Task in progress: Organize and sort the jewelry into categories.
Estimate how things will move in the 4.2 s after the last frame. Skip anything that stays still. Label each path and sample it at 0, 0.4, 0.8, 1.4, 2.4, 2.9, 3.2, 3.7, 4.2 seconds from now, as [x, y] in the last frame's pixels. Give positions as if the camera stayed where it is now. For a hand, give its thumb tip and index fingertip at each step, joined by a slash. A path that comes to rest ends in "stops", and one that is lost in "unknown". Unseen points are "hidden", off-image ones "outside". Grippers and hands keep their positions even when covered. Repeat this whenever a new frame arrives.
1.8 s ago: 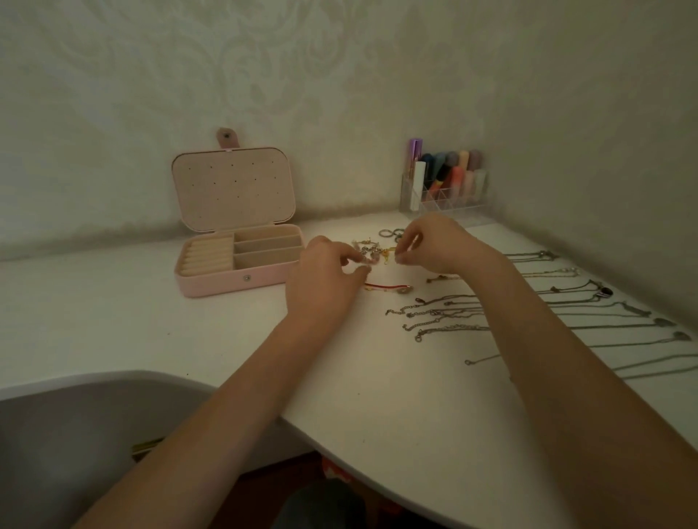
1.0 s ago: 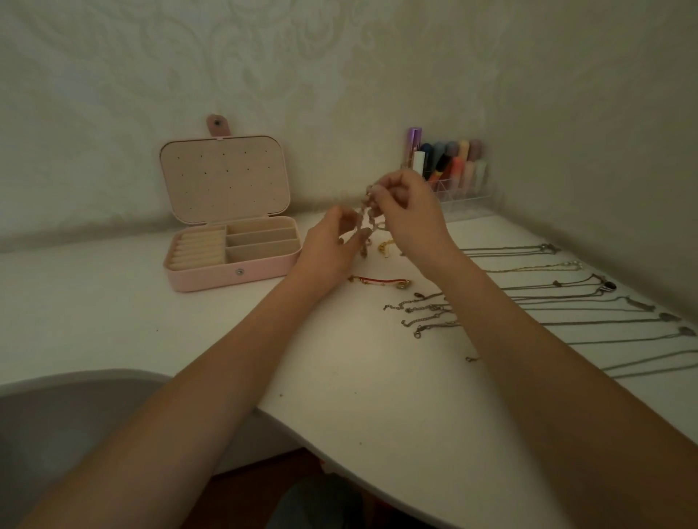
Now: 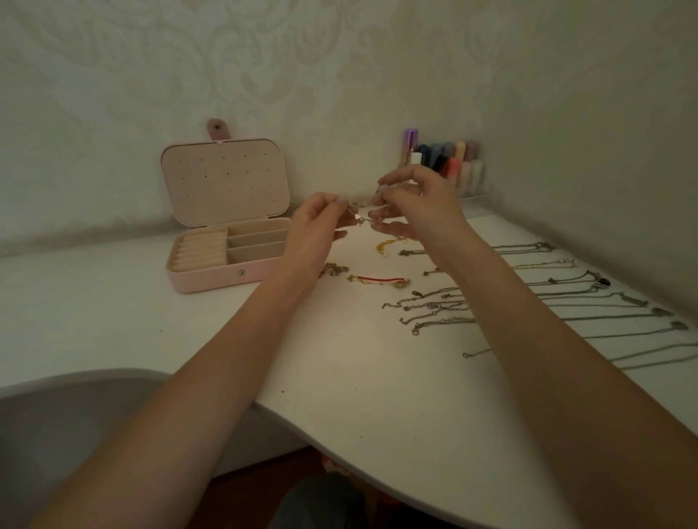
pink beaded bracelet: [361, 212] [335, 289] [330, 306] stops
silver chain bracelet: [334, 269] [334, 269] [327, 271] [340, 250] [357, 263] stops
yellow-gold dangling earring: [385, 245] [385, 245] [385, 245] [385, 245] [385, 245] [382, 248] [365, 243] [337, 227] [347, 239]
left hand: [343, 201]/[346, 207] [313, 283]/[301, 290] [302, 272]/[307, 260] [331, 263]/[335, 258] [334, 249]/[342, 247] [344, 251]/[328, 282] [354, 254]/[357, 229] [344, 244]/[343, 219] [332, 237]/[341, 241]
right hand: [382, 191]/[380, 185] [350, 278]/[354, 283] [332, 259]/[348, 258] [342, 227]/[343, 231] [422, 205]/[412, 201] [380, 242]/[384, 242] [364, 229]/[363, 226] [346, 218]/[345, 206] [367, 228]/[363, 227]

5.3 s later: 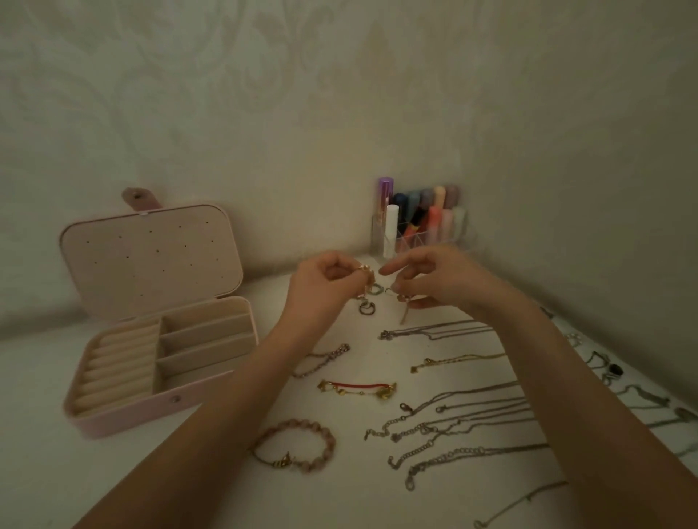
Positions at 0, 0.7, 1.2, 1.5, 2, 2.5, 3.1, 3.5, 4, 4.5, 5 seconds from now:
rose-gold dangling earring: [368, 278] [360, 298] [364, 299] [373, 305] [403, 290] [428, 303] hidden hidden hidden hidden hidden
thin silver ring: hidden hidden hidden hidden hidden [366, 303] [366, 303] [358, 303] [355, 305] [352, 307] [351, 311]
left hand: [367, 271]/[364, 273] [370, 282]/[375, 293] [376, 286]/[373, 297] [384, 290]/[385, 303] [376, 286]/[381, 294] [346, 297]/[358, 281] [344, 299]/[366, 293] [344, 296]/[359, 292] [346, 287]/[345, 293] [340, 290]/[350, 290] [323, 295]/[352, 292]
right hand: [392, 286]/[381, 273] [402, 298]/[398, 287] [368, 286]/[360, 275] [381, 295]/[377, 288] [398, 276]/[399, 273] [438, 288]/[439, 292] [373, 302]/[366, 294] [373, 300]/[364, 286] [372, 305]/[365, 296] [366, 309]/[358, 300] [362, 325]/[362, 319]

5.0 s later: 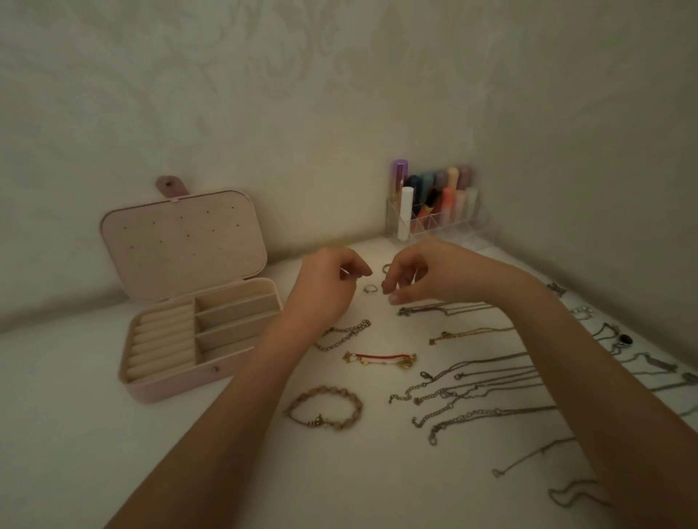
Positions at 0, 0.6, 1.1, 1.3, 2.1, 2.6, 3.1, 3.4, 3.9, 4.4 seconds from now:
silver double-strand pendant necklace: [464, 309] [490, 302] [475, 305] [473, 304] [468, 292] [346, 246] [222, 231] [177, 283] [207, 296] [238, 339]
left hand: [343, 274]/[370, 271] [418, 317]/[430, 313] [401, 313]/[413, 312] [401, 313]/[413, 311] [401, 297]/[412, 293] [328, 285]/[351, 285] [209, 297]/[219, 313] [199, 334]/[219, 329] [200, 310]/[189, 314] [214, 340]/[218, 348]
right hand: [381, 301]/[381, 295] [566, 288]/[542, 286] [544, 279]/[538, 275] [535, 284]/[530, 282] [529, 237]/[527, 234] [383, 157]/[377, 153] [213, 138]/[205, 131] [165, 200]/[155, 193] [240, 253]/[240, 247] [256, 317]/[260, 315]

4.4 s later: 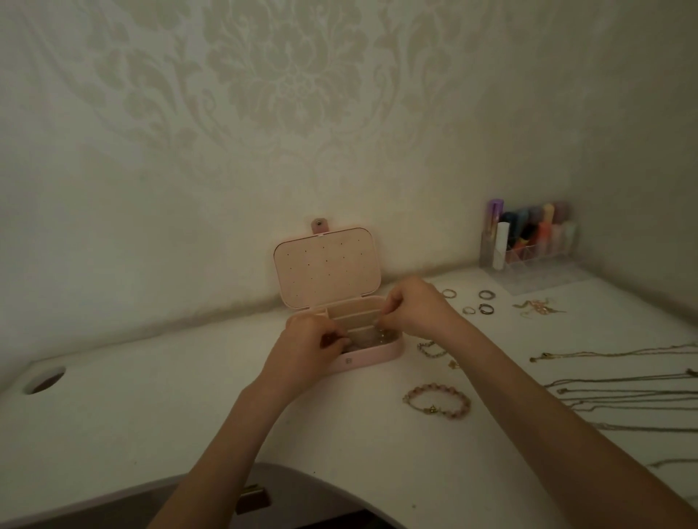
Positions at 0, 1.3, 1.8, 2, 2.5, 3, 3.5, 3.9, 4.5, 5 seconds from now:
silver double-strand pendant necklace: [365, 340] [375, 348] stops
gold chain necklace: [614, 353] [614, 353] [614, 353] [614, 353] [669, 348] [610, 307] [573, 314] [515, 281] [383, 274] [359, 296]
left hand: [346, 340]/[349, 346] [352, 345]/[353, 350] [495, 323]/[497, 325] [560, 324]/[565, 326] [578, 336]/[593, 338] [579, 297]/[595, 302] [551, 282]/[568, 288] [465, 309]/[479, 309] [359, 299]/[361, 301] [337, 321]/[351, 294]
right hand: [377, 325]/[380, 324] [391, 328]/[396, 321] [602, 302]/[601, 306] outside/[686, 318] outside/[677, 329] [596, 273]/[577, 252] [575, 291]/[566, 287] [541, 222]/[531, 210] [390, 218]/[375, 208] [360, 280]/[346, 275]

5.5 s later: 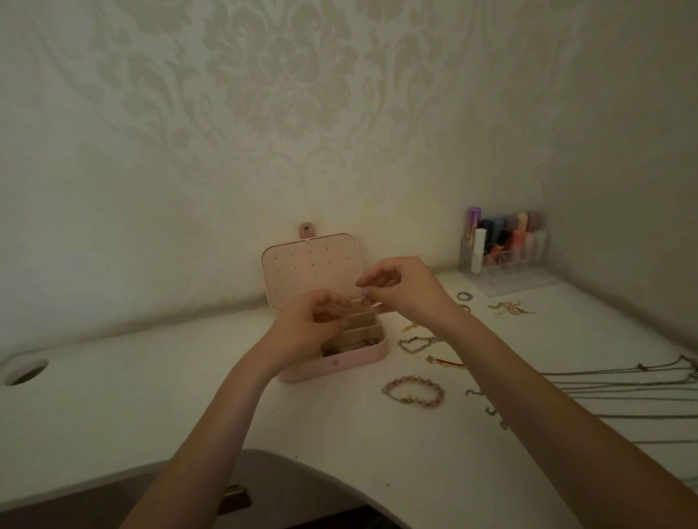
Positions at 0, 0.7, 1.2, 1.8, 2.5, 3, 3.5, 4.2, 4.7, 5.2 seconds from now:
gold chain necklace: [358, 302] [354, 344] stops
thin silver necklace with charm: [600, 371] [600, 371] [600, 371] [641, 372] [622, 341] [637, 341] [649, 342] [628, 352] [654, 334] [597, 281]
left hand: [346, 324]/[348, 307] [334, 346]/[344, 343] [395, 332]/[403, 329] [586, 348]/[597, 348] [566, 326]/[571, 329] [572, 327]/[591, 341] [574, 334]/[601, 351] [566, 314]/[582, 316] [554, 287]/[586, 310] [474, 307]/[487, 323]
right hand: [364, 292]/[359, 286] [373, 329]/[364, 330] [476, 323]/[470, 326] outside [592, 311]/[596, 306] [608, 311]/[613, 305] [629, 300]/[639, 293] [571, 341]/[557, 331] [573, 278]/[566, 279] [615, 212]/[608, 217]

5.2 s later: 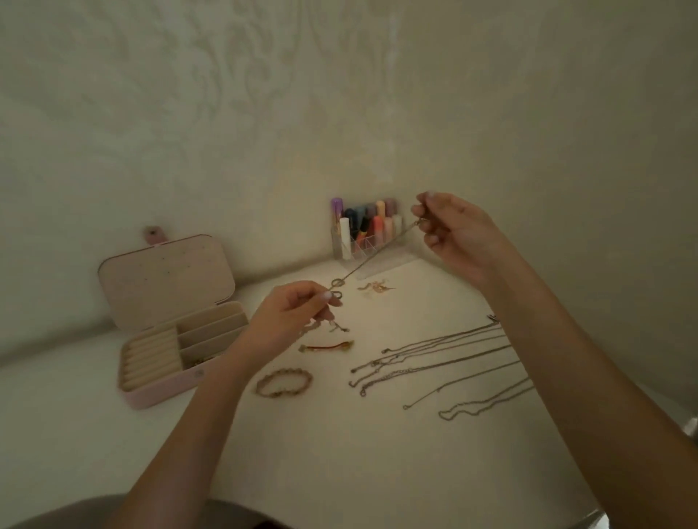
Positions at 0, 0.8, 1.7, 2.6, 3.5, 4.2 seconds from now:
thin silver necklace with charm: [374, 254] [205, 261] [189, 286] [179, 281] [210, 345] hidden
left hand: [329, 292]/[340, 304] [183, 313]/[188, 316] [194, 344]/[203, 337] [213, 333]/[215, 298] [191, 354]/[194, 350] [315, 322]/[324, 321]
right hand: [424, 194]/[418, 199] [229, 179]/[218, 179] [200, 201]/[189, 202] [182, 217]/[173, 220] [232, 329]/[232, 324] [441, 280]/[439, 279]

